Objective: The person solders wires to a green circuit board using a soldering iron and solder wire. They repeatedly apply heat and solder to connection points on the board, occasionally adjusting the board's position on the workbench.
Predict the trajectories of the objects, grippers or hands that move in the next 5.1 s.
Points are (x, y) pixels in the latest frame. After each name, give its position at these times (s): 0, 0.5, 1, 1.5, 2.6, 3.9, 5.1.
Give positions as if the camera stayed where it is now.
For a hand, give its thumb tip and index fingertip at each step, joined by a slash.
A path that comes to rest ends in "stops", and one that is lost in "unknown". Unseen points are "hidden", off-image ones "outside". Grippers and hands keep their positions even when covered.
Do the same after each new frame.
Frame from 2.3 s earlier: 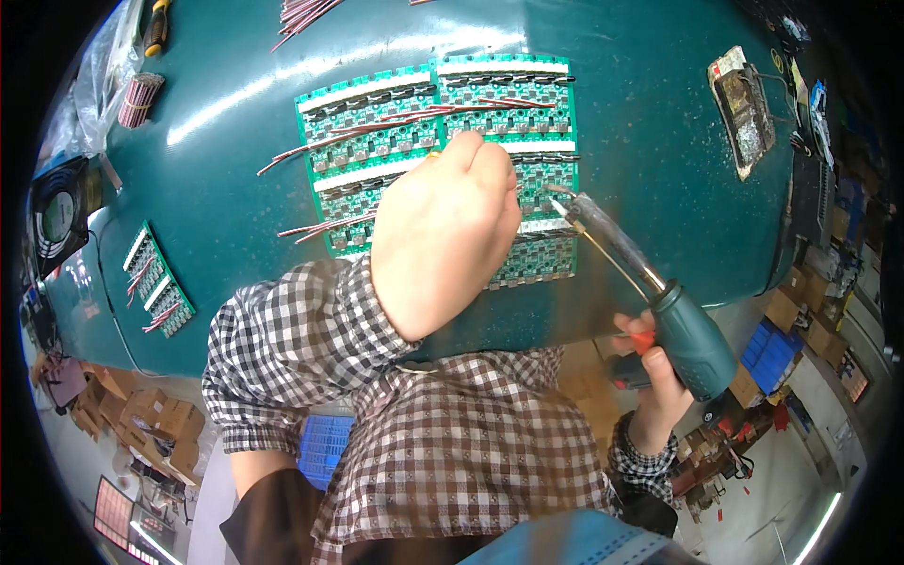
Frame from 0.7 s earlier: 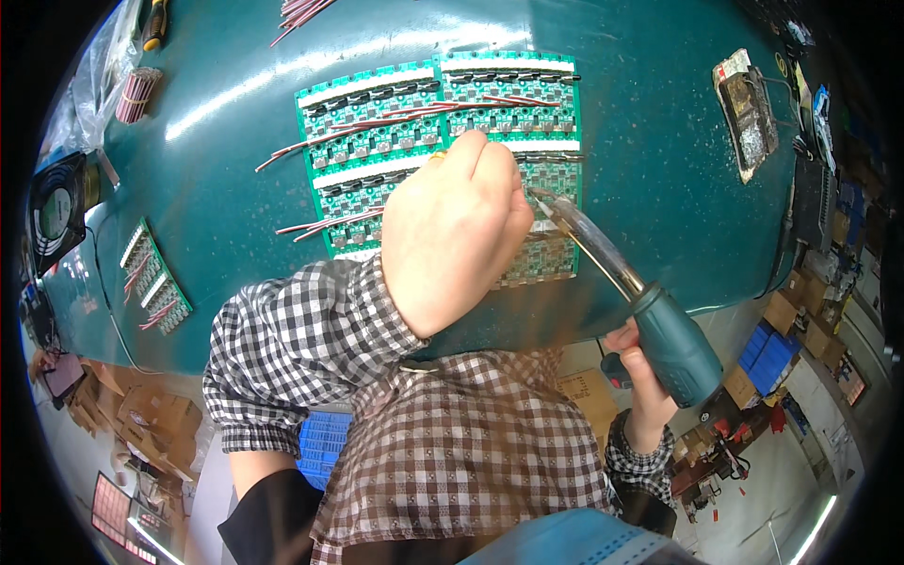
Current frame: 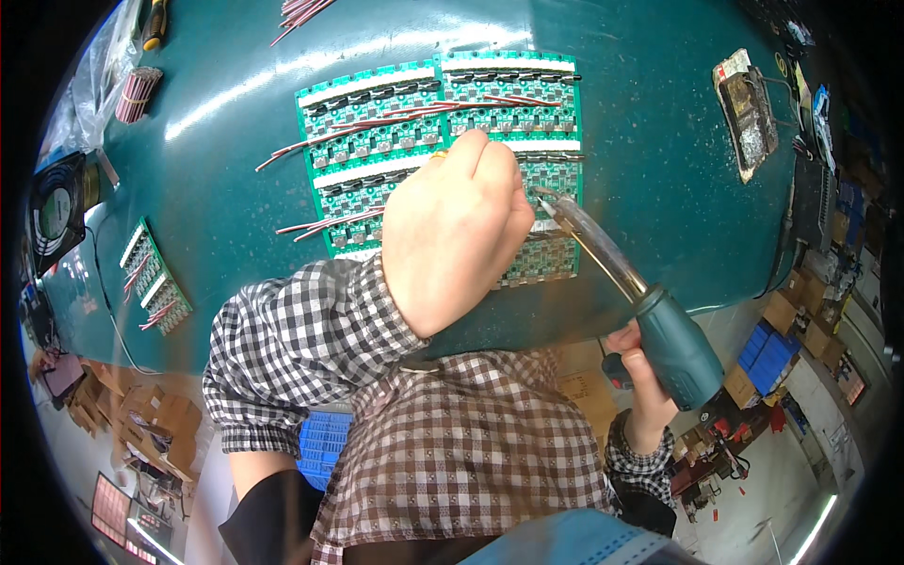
teal soldering gun: (651, 302) (688, 278) (707, 252) hidden (696, 266) (710, 240) (707, 256)
short red and black wire: hidden hidden hidden hidden outside outside (495, 212)
right hand: (609, 357)/(651, 308) (681, 325)/(661, 298) (713, 289)/(678, 268) unknown

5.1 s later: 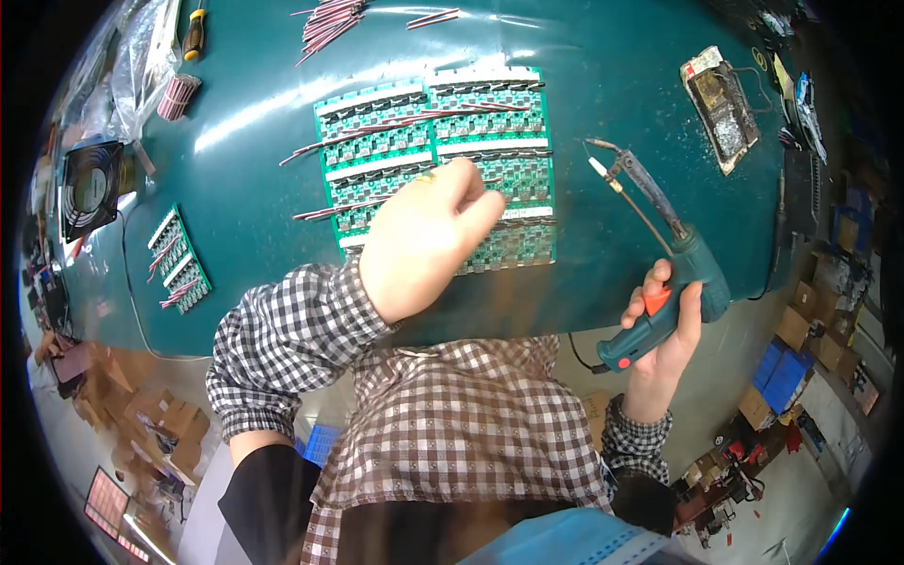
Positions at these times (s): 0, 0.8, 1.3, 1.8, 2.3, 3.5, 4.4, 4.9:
teal soldering gun: (685, 242) (688, 248) (684, 247) (691, 252) (681, 253) (656, 250) stops
short red and black wire: (470, 199) (486, 192) (495, 188) (505, 175) hidden (503, 176) stops
left hand: (466, 223)/(488, 205) (474, 206)/(490, 194) (479, 213)/(500, 193) (490, 181)/(491, 175) (503, 184)/(493, 177) (495, 177)/(492, 174) stops
right hand: (701, 281)/(661, 269) (697, 289)/(662, 270) (693, 290)/(661, 266) (699, 295)/(671, 266) (688, 298)/(665, 269) (653, 298)/(645, 277) (643, 300)/(642, 278) (640, 302)/(640, 278)

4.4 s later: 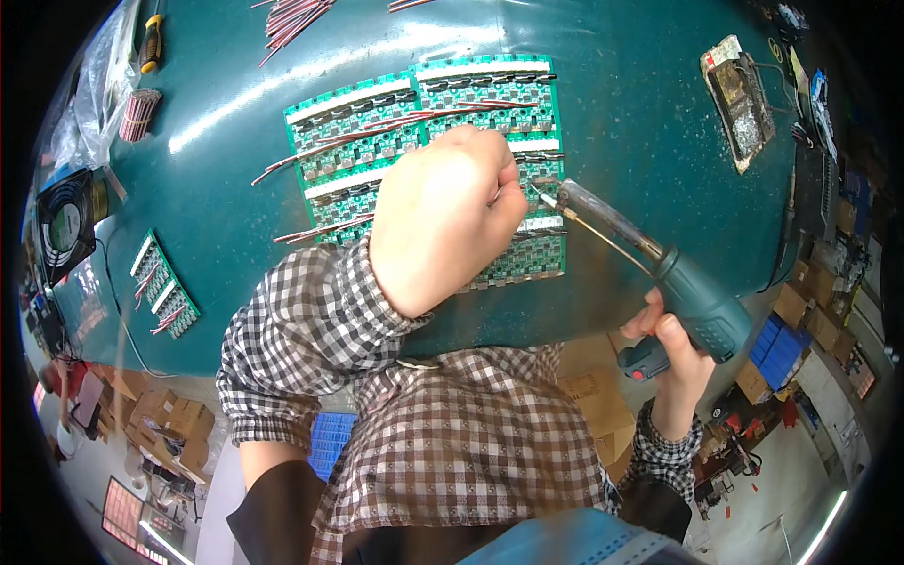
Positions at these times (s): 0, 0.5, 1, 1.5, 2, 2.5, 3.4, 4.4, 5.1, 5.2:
teal soldering gun: (667, 263) (664, 264) (668, 265) (673, 267) (812, 312) (798, 258) (666, 274) (657, 277) (670, 279) (669, 280)
right hand: (656, 317)/(655, 289) (653, 318)/(653, 289) (655, 319)/(655, 291) (660, 322)/(658, 290) (787, 353)/(781, 315) (770, 267)/(771, 254) (650, 331)/(653, 294) (639, 331)/(649, 293) (649, 338)/(656, 299) (648, 338)/(656, 298)

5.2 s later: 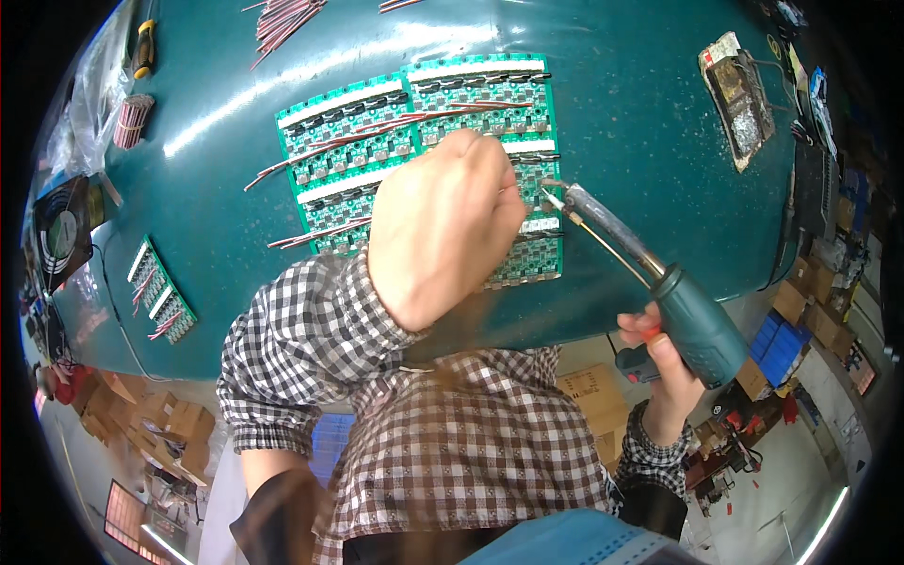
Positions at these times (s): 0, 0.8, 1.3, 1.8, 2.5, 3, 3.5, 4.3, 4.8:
teal soldering gun: (668, 281) (657, 285) (654, 285) (651, 285) (658, 288) (653, 289) (650, 288) (649, 288) (665, 288)
right hand: (646, 340)/(655, 299) (640, 340)/(641, 306) (636, 338)/(640, 303) (624, 342)/(640, 305) (640, 342)/(644, 300) (634, 344)/(639, 306) (630, 342)/(638, 305) (628, 341)/(637, 305) (637, 342)/(650, 307)

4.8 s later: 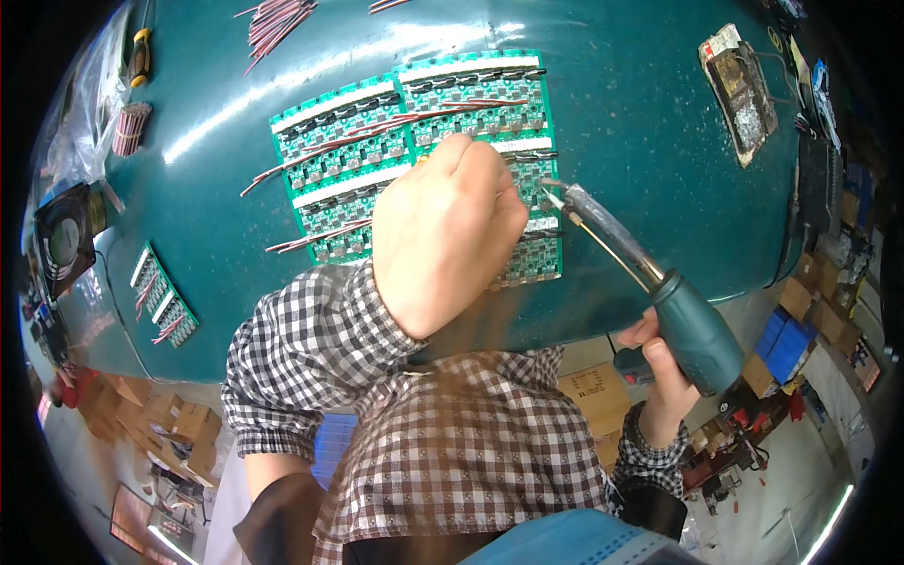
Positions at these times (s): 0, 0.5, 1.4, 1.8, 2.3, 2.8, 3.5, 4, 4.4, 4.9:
teal soldering gun: (667, 288) (698, 251) (705, 224) (721, 233) (729, 247) (725, 254) (725, 242) (684, 203) (745, 263) (735, 283)
short red and black wire: (393, 6) (393, 6) (393, 6) outside (413, 11) (411, 24) (575, 218) (604, 261) (491, 206) (505, 189)
left hand: (498, 192)/(492, 187) (470, 205)/(469, 199) (403, 191)/(401, 113) (410, 5)/outside (400, 10)/(380, 4) (404, 22)/(389, 10) (565, 229)/(550, 212) (590, 277)/(585, 267) (502, 198)/(495, 190) (510, 185)/(505, 178)
right hand: (639, 344)/(652, 308) (703, 294)/(667, 271) (711, 275)/(670, 251) (723, 277)/(692, 258) (729, 291)/(699, 268) (725, 298)/(697, 276) (724, 290)/(693, 258) (617, 264)/(651, 220) (747, 327)/(713, 265) (735, 348)/(712, 282)

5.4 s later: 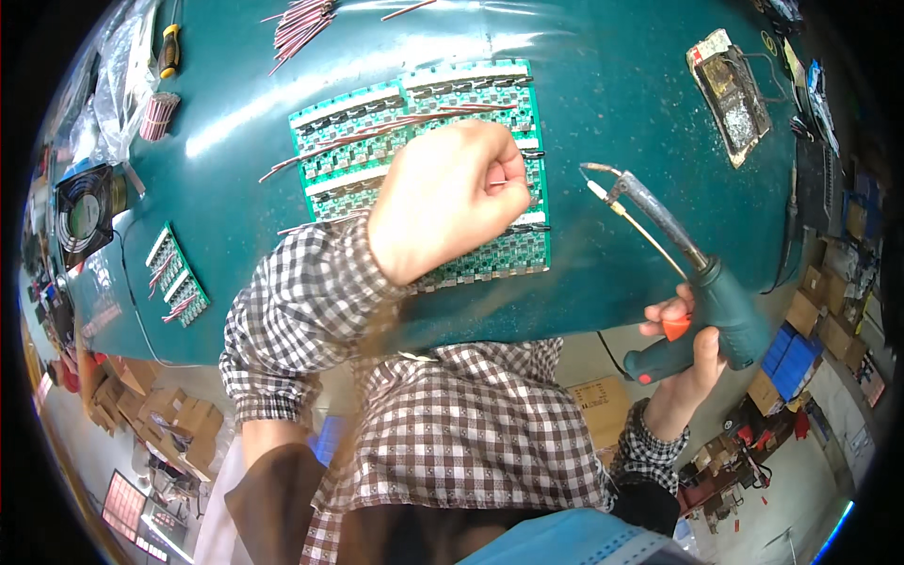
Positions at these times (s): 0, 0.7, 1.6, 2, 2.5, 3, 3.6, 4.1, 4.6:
teal soldering gun: (706, 274) (674, 277) (653, 275) (649, 274) (647, 274) (655, 276) (658, 278) (652, 279) (650, 280)
right hand: (709, 334)/(685, 282) (670, 335)/(658, 289) (643, 334)/(644, 292) (636, 333)/(641, 293) (621, 340)/(639, 304) (638, 337)/(644, 295) (645, 337)/(644, 292) (639, 338)/(642, 294) (635, 339)/(640, 297)

